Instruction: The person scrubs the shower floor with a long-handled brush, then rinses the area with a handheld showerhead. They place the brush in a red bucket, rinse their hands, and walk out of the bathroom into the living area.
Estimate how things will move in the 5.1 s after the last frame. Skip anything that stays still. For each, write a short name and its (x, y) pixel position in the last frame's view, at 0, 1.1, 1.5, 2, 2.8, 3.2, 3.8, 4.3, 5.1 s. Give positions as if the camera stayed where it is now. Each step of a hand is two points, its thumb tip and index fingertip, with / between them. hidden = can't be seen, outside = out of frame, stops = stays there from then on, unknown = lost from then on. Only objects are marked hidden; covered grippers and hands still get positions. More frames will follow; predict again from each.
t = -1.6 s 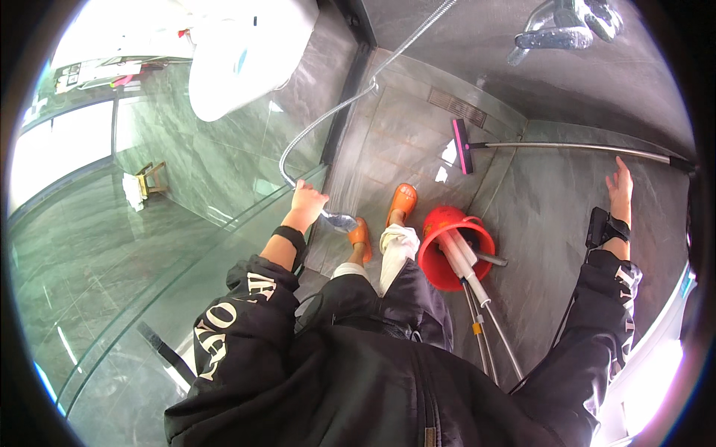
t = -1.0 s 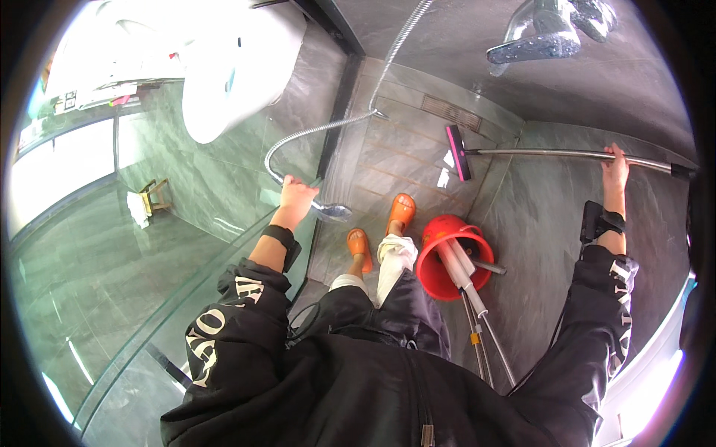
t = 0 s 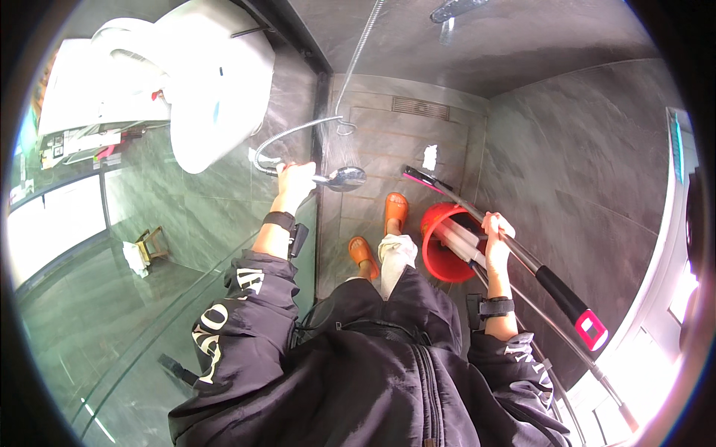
chrome handheld showerhead: (342, 179) (433, 181) (497, 189) (501, 190) (439, 137) (393, 139) (388, 157) (343, 201) (333, 188)
long-handled pink and black floor brush: (500, 234) (502, 262) (504, 272) (513, 278) (542, 271) (543, 274) (535, 265) (535, 259) (533, 257)
left hand: (309, 182)/(310, 178) (396, 181)/(394, 170) (462, 185)/(460, 172) (465, 179)/(466, 168) (412, 162)/(410, 163) (378, 168)/(376, 168) (368, 183)/(365, 184) (326, 227)/(316, 228) (330, 219)/(324, 223)
right hand: (491, 215)/(490, 230) (499, 237)/(497, 248) (503, 241)/(498, 253) (513, 245)/(505, 258) (554, 252)/(541, 254) (550, 254)/(543, 254) (538, 248)/(534, 245) (534, 245)/(529, 243) (532, 244)/(529, 242)

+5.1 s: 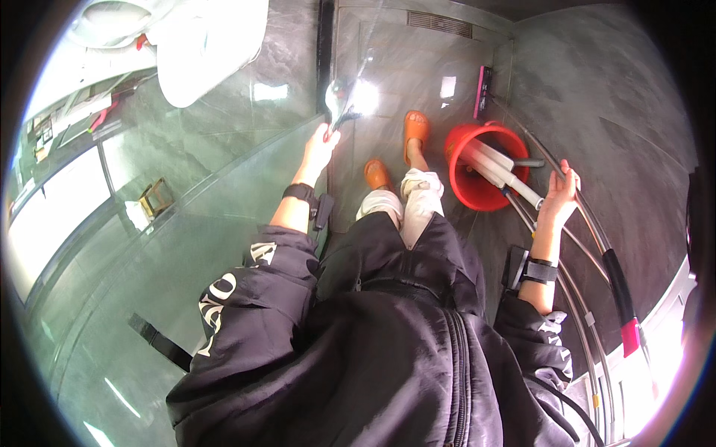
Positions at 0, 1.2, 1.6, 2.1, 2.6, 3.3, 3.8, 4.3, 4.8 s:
chrome handheld showerhead: (340, 101) (355, 75) (369, 71) (381, 47) (378, 41) (378, 31) (398, 35) (426, 28) (454, 9)
long-handled pink and black floor brush: (571, 188) (564, 193) (566, 193) (565, 195) (564, 191) (563, 192) (566, 200) (565, 204) (560, 208)
left hand: (338, 135)/(331, 140) (345, 111)/(337, 114) (347, 106)/(338, 105) (361, 84)/(350, 86) (359, 82)/(350, 78) (355, 71)/(347, 74) (367, 67)/(357, 67) (391, 46)/(378, 45) (420, 25)/(412, 26)
right hand: (572, 172)/(568, 170) (562, 176)/(560, 177) (561, 175)/(558, 178) (558, 173)/(555, 175) (557, 168)/(556, 171) (553, 167)/(553, 171) (555, 173)/(553, 176) (557, 179)/(554, 182) (551, 181)/(548, 182)

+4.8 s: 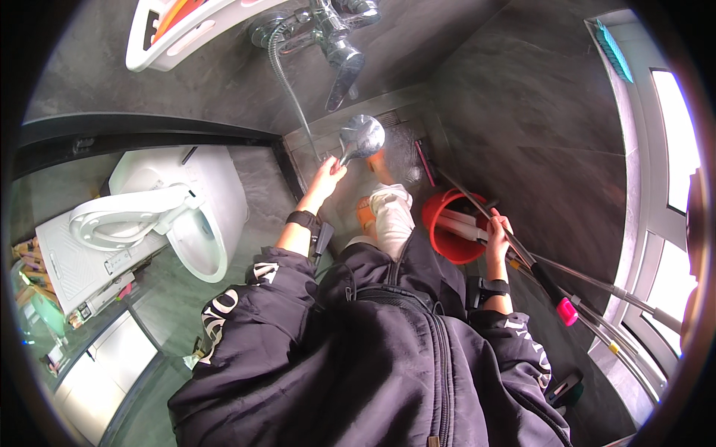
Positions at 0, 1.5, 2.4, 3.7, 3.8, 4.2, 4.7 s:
chrome handheld showerhead: (360, 137) (360, 142) (396, 126) (397, 120) (413, 113) (408, 44) (382, 26)
long-handled pink and black floor brush: (509, 237) (468, 58) stops
left hand: (345, 168)/(340, 171) (342, 174)/(339, 170) (370, 155)/(363, 157) (365, 154)/(356, 152) (373, 142)/(365, 131) (357, 75)/(338, 72) (336, 52)/(325, 48)
right hand: (496, 217)/(493, 221) (502, 112)/(519, 101) (672, 236)/(684, 214) (532, 198)/(531, 170) (527, 195)/(525, 167) (507, 194)/(503, 170) (379, 145)/(369, 110)

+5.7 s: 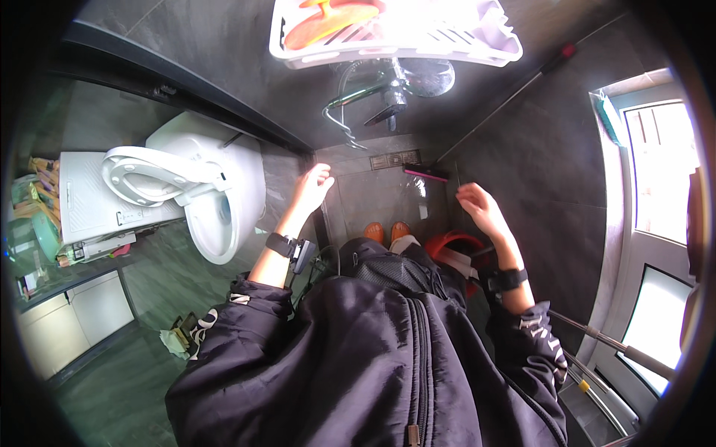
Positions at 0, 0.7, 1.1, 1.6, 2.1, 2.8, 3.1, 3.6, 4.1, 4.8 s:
sliding glass door with black handle: hidden hidden hidden hidden hidden (267, 425) (270, 421) (270, 423) (270, 432) (268, 446)
left hand: (332, 180)/(328, 169) (339, 221)/(338, 218) (341, 219)/(340, 216) (341, 220)/(339, 217) (330, 222)/(329, 220) (297, 318)/(279, 310) (307, 321)/(282, 313) (303, 315)/(282, 307) (298, 303)/(294, 303) (303, 301)/(300, 311)
right hand: (463, 202)/(461, 192) (485, 262)/(482, 253) (490, 258)/(487, 251) (490, 266)/(487, 257) (493, 240)/(489, 232) (483, 178)/(477, 174) (473, 174)/(466, 170) (461, 182)/(454, 177) (419, 184)/(414, 178) (364, 172)/(358, 169)

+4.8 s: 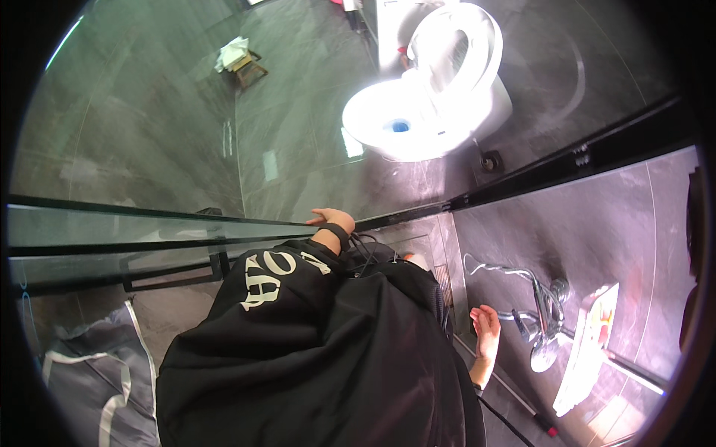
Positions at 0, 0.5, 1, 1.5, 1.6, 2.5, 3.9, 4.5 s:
sliding glass door with black handle: (157, 232) (159, 240) (87, 269) (87, 269) (87, 269) (87, 269) (87, 269) (181, 322)
sliding glass shower panel: (129, 268) (129, 268) (129, 268) (129, 268) (129, 268) (129, 268) (129, 268) (155, 277)
left hand: (333, 240)/(318, 234) (324, 232)/(310, 237) (333, 217)/(323, 219) (301, 183)/(303, 187) (298, 177)/(300, 181) (235, 150)/(237, 151) (306, 98)/(316, 99) (253, 262)/(277, 287)
right hand: (481, 315)/(481, 307) (501, 291)/(500, 280) (512, 250)/(510, 239) (478, 161)/(475, 153) (466, 144)/(462, 136) (339, 66)/(339, 67) (245, 183)/(256, 185) (220, 236)/(219, 254)

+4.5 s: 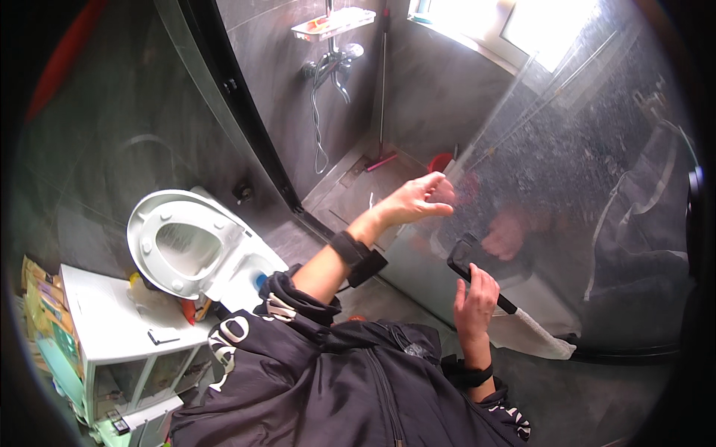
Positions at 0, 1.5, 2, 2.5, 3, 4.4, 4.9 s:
sliding glass door with black handle: (543, 235) (549, 256) (546, 264) (535, 267) (470, 213) (403, 181) (403, 181)
sliding glass shower panel: (526, 201) (552, 197) (531, 193) (520, 192) (492, 180) (474, 212) (509, 257)
left hand: (451, 213)/(449, 192) (443, 183)/(464, 204) (460, 219)/(467, 217) (421, 189)/(434, 187) (272, 221)/(277, 200) (269, 406)/(260, 394) outside
right hand: (464, 283)/(475, 265) (447, 272)/(460, 272) (445, 272)/(457, 271) (439, 269)/(454, 268) (372, 271)/(396, 240) (626, 247)/(623, 215) (621, 240)/(618, 205)

